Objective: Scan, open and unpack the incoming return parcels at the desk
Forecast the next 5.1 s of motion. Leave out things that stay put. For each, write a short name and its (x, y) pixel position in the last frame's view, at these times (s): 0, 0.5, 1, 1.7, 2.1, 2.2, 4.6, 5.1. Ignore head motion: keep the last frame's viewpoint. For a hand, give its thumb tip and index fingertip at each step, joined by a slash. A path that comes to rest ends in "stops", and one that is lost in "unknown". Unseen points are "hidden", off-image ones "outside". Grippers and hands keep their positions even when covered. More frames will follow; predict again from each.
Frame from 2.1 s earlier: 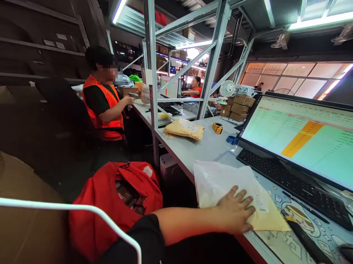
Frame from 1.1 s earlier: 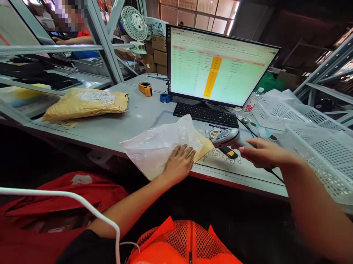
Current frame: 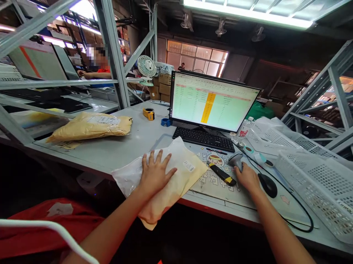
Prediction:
yellow mailer parcel with shipping label: (93, 126) (93, 126) (93, 126) (93, 126) (93, 126) (93, 126) (155, 162) (179, 167)
gray barcode scanner: (237, 162) (242, 168) stops
left hand: (175, 169)/(171, 156) (172, 170)/(171, 160) (172, 169)/(172, 160) (137, 153)/(137, 149) (136, 155)/(130, 153) (136, 152)/(131, 151) (160, 174)/(171, 164) (196, 197)/(200, 177)
right hand: (235, 166)/(242, 164) (220, 149)/(221, 146) (212, 145)/(214, 144) (181, 167)/(184, 155) stops

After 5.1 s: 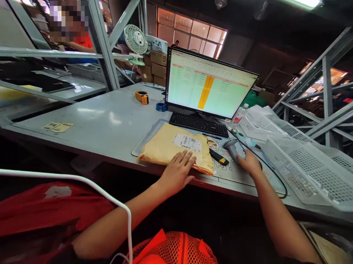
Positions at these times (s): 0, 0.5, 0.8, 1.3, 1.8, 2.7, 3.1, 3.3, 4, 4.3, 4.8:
yellow mailer parcel with shipping label: (178, 149) (178, 147) (178, 148) (177, 149) (178, 149) (179, 148) (174, 125) (168, 134) (164, 140) (175, 155) (166, 159)
gray barcode scanner: (235, 150) (234, 139) (223, 142) (229, 143) (231, 143) (235, 152) stops
black and yellow utility knife: (219, 158) (219, 158) (219, 158) (219, 158) (219, 158) (219, 158) (212, 153) (221, 144) (210, 154) (215, 154) (222, 159)
left hand: (193, 175)/(197, 158) (193, 172)/(200, 165) (193, 172)/(200, 165) (192, 172)/(199, 161) (189, 173)/(198, 162) (188, 171)/(198, 161) (161, 129)/(160, 135) (143, 117)/(146, 117) (134, 124)/(139, 126) (153, 142)/(144, 130) (177, 158)/(173, 156)
right hand: (238, 155)/(244, 151) (230, 146)/(234, 150) (225, 154)/(227, 155) (227, 148)/(230, 149) (228, 137)/(231, 135) (209, 129)/(212, 127) (212, 159)/(211, 151) (219, 147)/(214, 140) (211, 156)/(207, 150) (216, 154)/(214, 148) (172, 151)/(171, 139)

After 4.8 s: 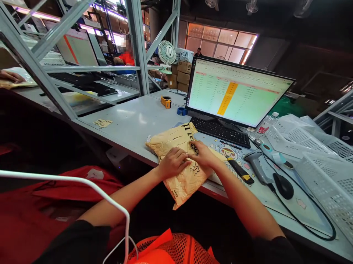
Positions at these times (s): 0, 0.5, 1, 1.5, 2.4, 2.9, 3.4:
yellow mailer parcel with shipping label: (181, 161) (180, 167) (181, 171) (184, 170) (189, 164) (176, 172) (176, 164)
left hand: (191, 162)/(188, 159) (192, 167)/(185, 165) (194, 171)/(193, 171) (198, 171)/(195, 171) (196, 191)/(191, 197) (172, 178)/(175, 178) (175, 173)/(198, 162)
right hand: (187, 154)/(188, 142) (192, 158)/(192, 152) (195, 157)/(189, 146) (193, 151)/(187, 142) (202, 130)/(200, 127) (193, 139)/(194, 131) (209, 178)/(213, 171)

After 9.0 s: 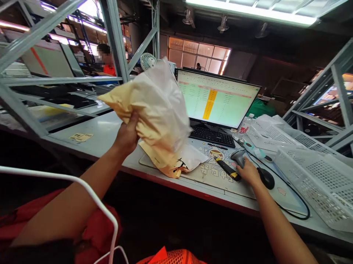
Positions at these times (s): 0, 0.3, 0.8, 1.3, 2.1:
gray barcode scanner: (240, 159) (240, 158) (229, 160) (238, 162) (268, 157)
white and yellow plastic bag: (154, 106) (169, 113) (180, 123) (122, 140) (119, 138)
white and yellow bag printed 'beauty': (179, 159) (179, 159) (179, 159) (179, 159) (195, 142)
left hand: (137, 113)/(141, 114) (151, 115)/(156, 116) (160, 123)/(163, 124) (110, 129)/(97, 131) (176, 140)/(178, 139)
right hand: (237, 165)/(244, 158) (237, 163)/(242, 163) (231, 172)/(233, 175) (238, 172)/(239, 172) (263, 169)/(268, 175)

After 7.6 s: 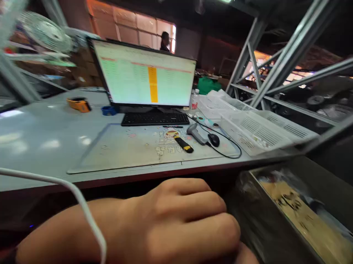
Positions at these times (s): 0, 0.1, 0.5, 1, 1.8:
black computer mouse: (214, 139) (214, 139) (201, 139) (205, 133) (206, 133)
left hand: outside outside/(217, 246) (194, 226)/(207, 229) (113, 158)/(122, 161) (85, 159)/(92, 160)

